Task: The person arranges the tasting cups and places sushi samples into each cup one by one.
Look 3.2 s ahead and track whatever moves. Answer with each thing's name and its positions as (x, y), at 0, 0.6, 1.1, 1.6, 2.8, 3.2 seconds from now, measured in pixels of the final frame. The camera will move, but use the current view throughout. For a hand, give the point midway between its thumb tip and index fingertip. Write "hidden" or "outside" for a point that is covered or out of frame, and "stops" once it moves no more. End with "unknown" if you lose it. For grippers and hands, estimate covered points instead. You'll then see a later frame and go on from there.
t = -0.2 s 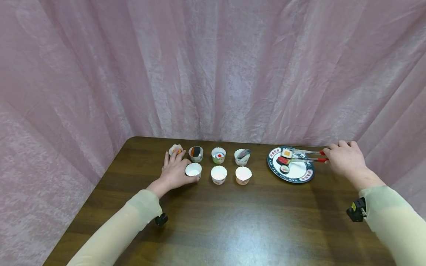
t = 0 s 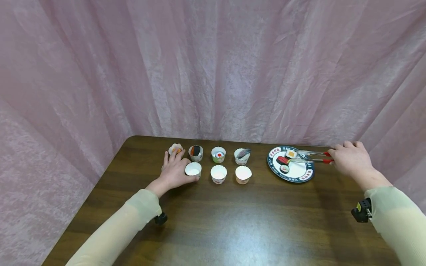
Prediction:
metal tongs with red handles: (318, 157) (318, 158) (320, 151) (292, 145) (230, 151) (220, 153)
square sushi roll with yellow center: (291, 154) (291, 154) (291, 147) (262, 146) (207, 160) (197, 162)
right hand: (327, 159) (326, 160) (329, 154) (301, 146) (240, 147) (229, 148)

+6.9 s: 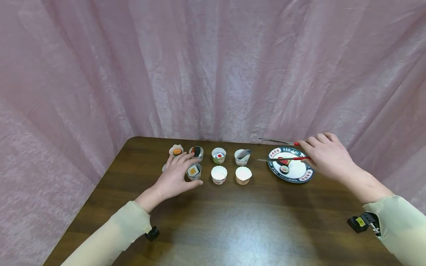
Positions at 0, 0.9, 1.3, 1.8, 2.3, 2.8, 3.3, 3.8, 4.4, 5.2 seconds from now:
metal tongs with red handles: (292, 151) (324, 167) (317, 166) (306, 162) (312, 163) (314, 166) (315, 166) (317, 164) (308, 155) (267, 155)
red roe sushi: (283, 161) (283, 161) (283, 161) (283, 161) (283, 161) (284, 161) (284, 162) (286, 160) (277, 155) (241, 161)
left hand: (199, 170) (212, 175) (213, 174) (215, 176) stops
right hand: (298, 151) (331, 170) (323, 168) (312, 164) (317, 166) (319, 168) (320, 168) (323, 165) (317, 157) (278, 151)

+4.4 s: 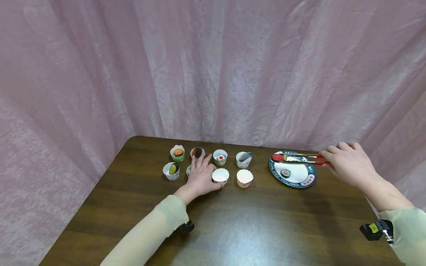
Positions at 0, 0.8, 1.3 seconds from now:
metal tongs with red handles: (311, 159) (269, 159) (250, 160)
red roe sushi: (279, 158) (242, 164) (225, 170)
right hand: (320, 161) (280, 154) (260, 156)

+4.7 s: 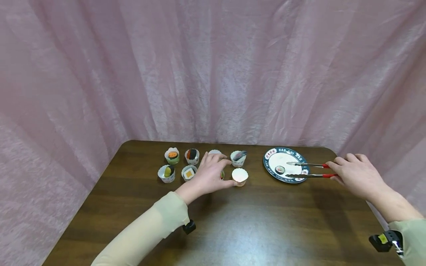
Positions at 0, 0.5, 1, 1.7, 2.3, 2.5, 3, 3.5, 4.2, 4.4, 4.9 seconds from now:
metal tongs with red handles: (319, 171) (319, 171) (310, 169) (309, 171) (309, 171) (309, 171) (298, 163) (271, 161) (265, 164) (267, 162) (296, 156)
small round sushi roll: (280, 169) (280, 169) (280, 169) (280, 169) (280, 169) (279, 168) (267, 162) (244, 166) (238, 177) stops
right hand: (326, 172) (325, 172) (317, 170) (316, 173) (314, 174) (315, 173) (305, 163) (280, 160) (274, 160) (276, 160) (302, 158)

